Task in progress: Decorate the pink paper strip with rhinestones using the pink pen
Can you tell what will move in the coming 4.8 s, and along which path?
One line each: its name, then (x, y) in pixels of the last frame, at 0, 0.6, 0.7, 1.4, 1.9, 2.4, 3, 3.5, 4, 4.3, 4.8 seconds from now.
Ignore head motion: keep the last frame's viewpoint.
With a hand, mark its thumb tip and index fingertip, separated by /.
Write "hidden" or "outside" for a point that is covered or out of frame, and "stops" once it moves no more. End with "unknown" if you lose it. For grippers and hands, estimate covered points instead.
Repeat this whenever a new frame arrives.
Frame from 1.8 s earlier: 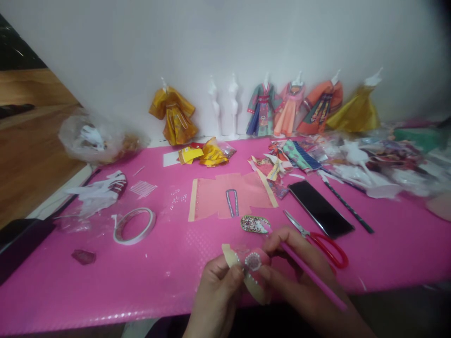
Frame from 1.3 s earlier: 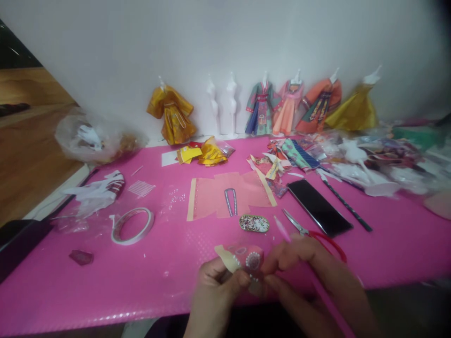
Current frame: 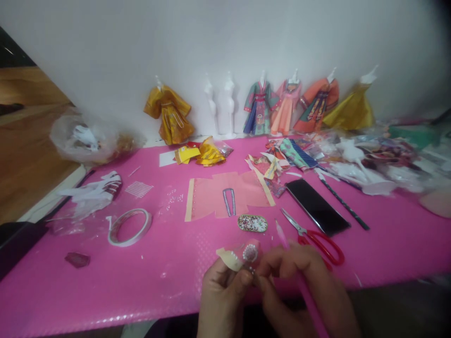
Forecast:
pink patterned paper strip: (242, 258) (239, 257) (238, 257) (238, 261) (244, 262) (211, 253) (220, 264) (210, 248) (205, 247) stops
pink pen: (303, 284) (309, 280) (307, 280) (297, 280) (300, 279) (311, 271) (315, 258) (305, 252) (303, 257) (306, 247) (310, 258)
left hand: (252, 268)/(248, 245) (256, 264)/(251, 254) (256, 264)/(254, 258) (257, 271)/(263, 273) (245, 255)/(258, 267) (208, 240)/(213, 246) (228, 257)/(225, 263) (228, 245)/(232, 246) (259, 264)/(261, 269) (253, 258)/(258, 265) (261, 261)/(261, 264)
right hand: (267, 272)/(281, 286) (271, 269)/(285, 274) (268, 267)/(280, 272) (266, 269)/(277, 290) (264, 267)/(277, 280) (266, 257)/(283, 257) (268, 247)/(288, 245) (267, 255)/(280, 244) (262, 260)/(277, 251) (272, 247)/(282, 244) (273, 259)/(281, 252)

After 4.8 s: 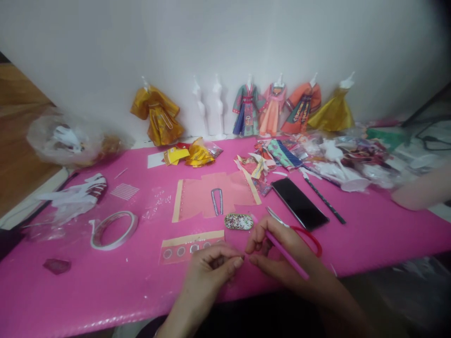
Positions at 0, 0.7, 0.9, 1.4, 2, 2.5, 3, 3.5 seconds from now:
pink pen: (285, 253) (298, 244) (295, 239) (297, 232) (314, 242) (318, 241) (282, 248) (259, 267)
left hand: (242, 257)/(243, 261) (238, 259)/(246, 267) (240, 260)/(249, 266) (240, 248)/(244, 260) (243, 269)/(251, 280) (252, 241)/(259, 250) (235, 240)/(240, 253) (230, 244)/(228, 262)
right hand: (253, 255)/(259, 248) (264, 243)/(272, 239) (268, 240)/(276, 238) (274, 235)/(281, 236) (278, 231)/(284, 234) (280, 230)/(287, 233) (253, 243)/(255, 239) (242, 252)/(237, 268)

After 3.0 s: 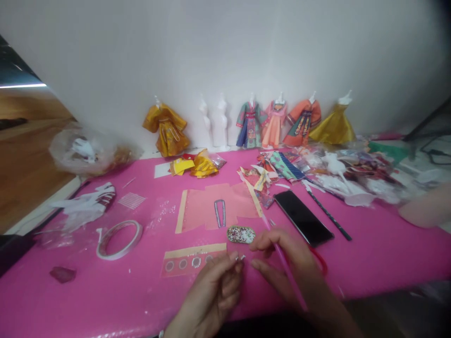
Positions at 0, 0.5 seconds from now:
pink pen: (285, 264) (262, 283)
left hand: (238, 254)/(243, 268) (233, 258)/(230, 277)
right hand: (256, 258)/(258, 253) (245, 267)/(240, 284)

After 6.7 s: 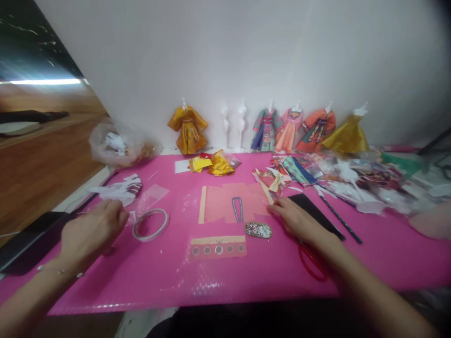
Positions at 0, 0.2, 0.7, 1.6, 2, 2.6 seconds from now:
white tape roll: (151, 224) (151, 224) (151, 224) (165, 226) (212, 259) (222, 263)
left hand: (129, 208)/(120, 224) (127, 207)/(125, 220) (126, 209)/(121, 220) (161, 238)/(160, 247) (208, 280)/(205, 290) (220, 284)/(222, 258)
right hand: (279, 212)/(268, 211) (277, 214)/(266, 207) (259, 246)/(250, 241) (254, 265)/(246, 259) (241, 255)/(229, 248) (248, 258)/(255, 268)

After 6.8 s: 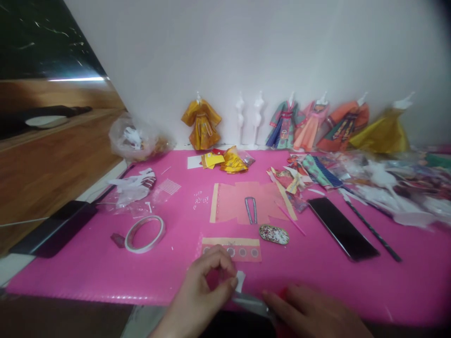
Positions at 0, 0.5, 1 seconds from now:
red-handled scissors: hidden (324, 275) (326, 288)
small piece of white tape: (240, 281) (216, 241) (233, 264)
left hand: (235, 277)/(232, 286) (199, 253)/(209, 249) (217, 274)/(230, 271)

